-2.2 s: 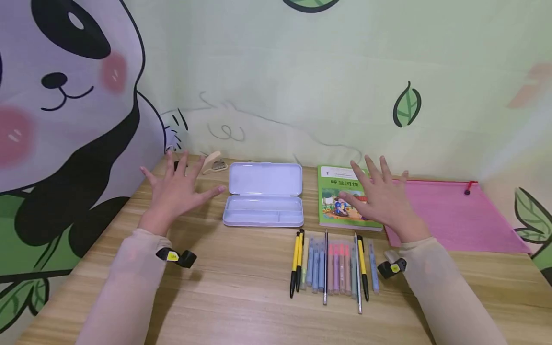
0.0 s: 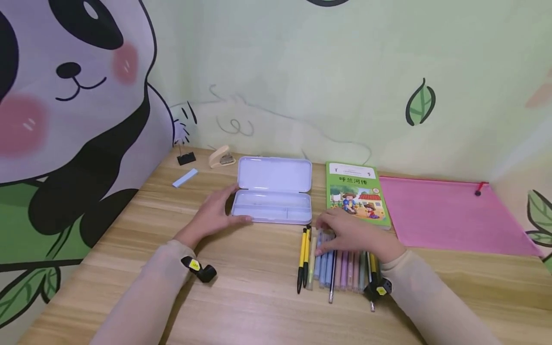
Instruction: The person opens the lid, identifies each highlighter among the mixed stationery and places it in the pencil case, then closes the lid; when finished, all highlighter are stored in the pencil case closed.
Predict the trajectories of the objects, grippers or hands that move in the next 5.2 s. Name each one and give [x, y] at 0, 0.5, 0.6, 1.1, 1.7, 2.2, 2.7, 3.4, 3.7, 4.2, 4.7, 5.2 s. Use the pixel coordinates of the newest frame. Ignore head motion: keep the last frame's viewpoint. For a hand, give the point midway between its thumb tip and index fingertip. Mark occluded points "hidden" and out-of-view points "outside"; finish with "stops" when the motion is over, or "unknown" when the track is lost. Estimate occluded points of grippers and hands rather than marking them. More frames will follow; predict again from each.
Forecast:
pale grey-blue highlighter: [318, 257] [319, 248] [320, 246] [321, 244] [326, 210] [325, 188] [284, 170] [278, 195] [279, 193] [270, 198] [269, 199] [265, 199]
right hand: [308, 234] [308, 228] [307, 226] [312, 222] [321, 192] [316, 173] [277, 172] [279, 194] stops

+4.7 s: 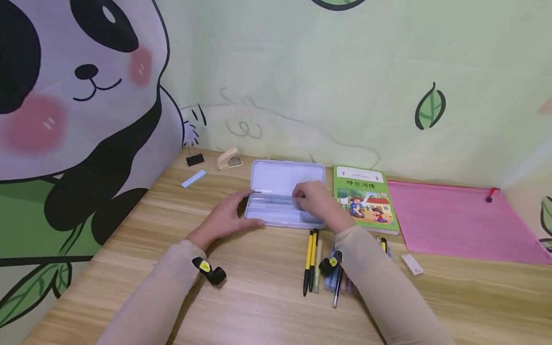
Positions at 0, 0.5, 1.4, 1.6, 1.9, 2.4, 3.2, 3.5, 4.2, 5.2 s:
pale yellow highlighter: [318, 266] [318, 266] [318, 266] [318, 268] [320, 267] [320, 268] [324, 268] [321, 264] [327, 254] [271, 181]
right hand: [289, 197] [288, 197] [314, 242] [315, 242] [317, 241] [320, 242] [323, 243] [322, 246] [331, 233] [288, 179]

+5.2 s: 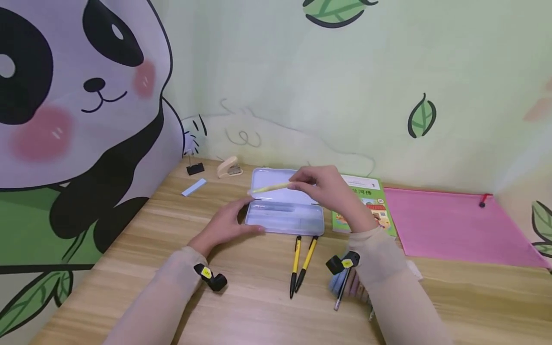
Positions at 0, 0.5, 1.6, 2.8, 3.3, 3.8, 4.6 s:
pale yellow highlighter: [271, 188] [277, 193] [275, 212] stops
right hand: [287, 186] [288, 191] [286, 211] [285, 210] [288, 204] [321, 223] [328, 236]

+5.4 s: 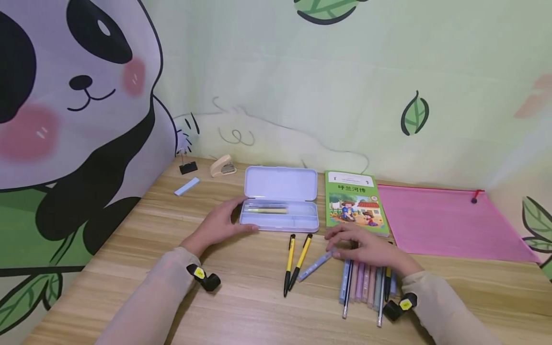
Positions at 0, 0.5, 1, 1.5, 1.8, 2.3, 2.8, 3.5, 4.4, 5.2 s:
blue highlighter: [317, 265] [318, 265] [319, 264] [318, 254] [317, 237] [318, 218] [308, 209] [277, 208] [270, 207] [271, 206]
right hand: [324, 246] [324, 247] [326, 247] [327, 238] [330, 228] [331, 213] [321, 205] [281, 208] [279, 211] [288, 198]

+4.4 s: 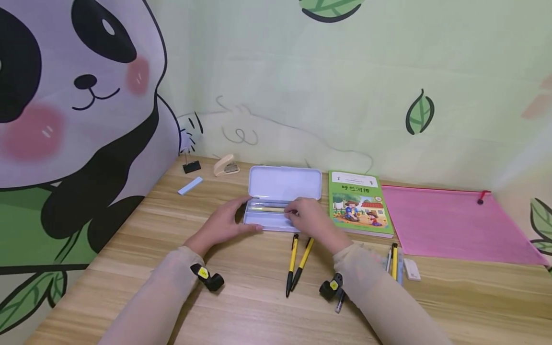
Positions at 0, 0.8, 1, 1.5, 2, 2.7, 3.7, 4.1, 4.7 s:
blue highlighter: [349, 276] [349, 276] [349, 276] [349, 276] [349, 276] [346, 273] [330, 269] [329, 256] [332, 246]
right hand: [282, 211] [291, 198] [297, 194] [321, 198] [345, 217] [344, 243] [336, 251] [338, 243] [342, 230]

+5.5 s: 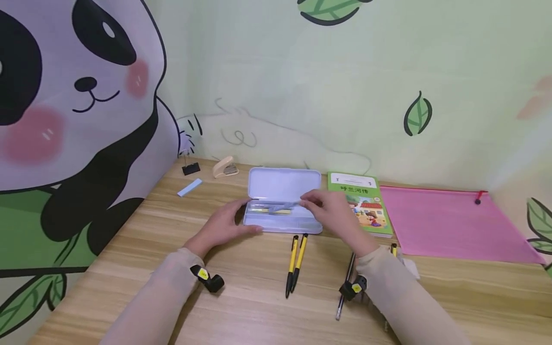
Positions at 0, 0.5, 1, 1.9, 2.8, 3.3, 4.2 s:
right hand: [296, 200] [285, 207] [283, 200] [279, 207] [290, 198] [301, 203] [340, 226]

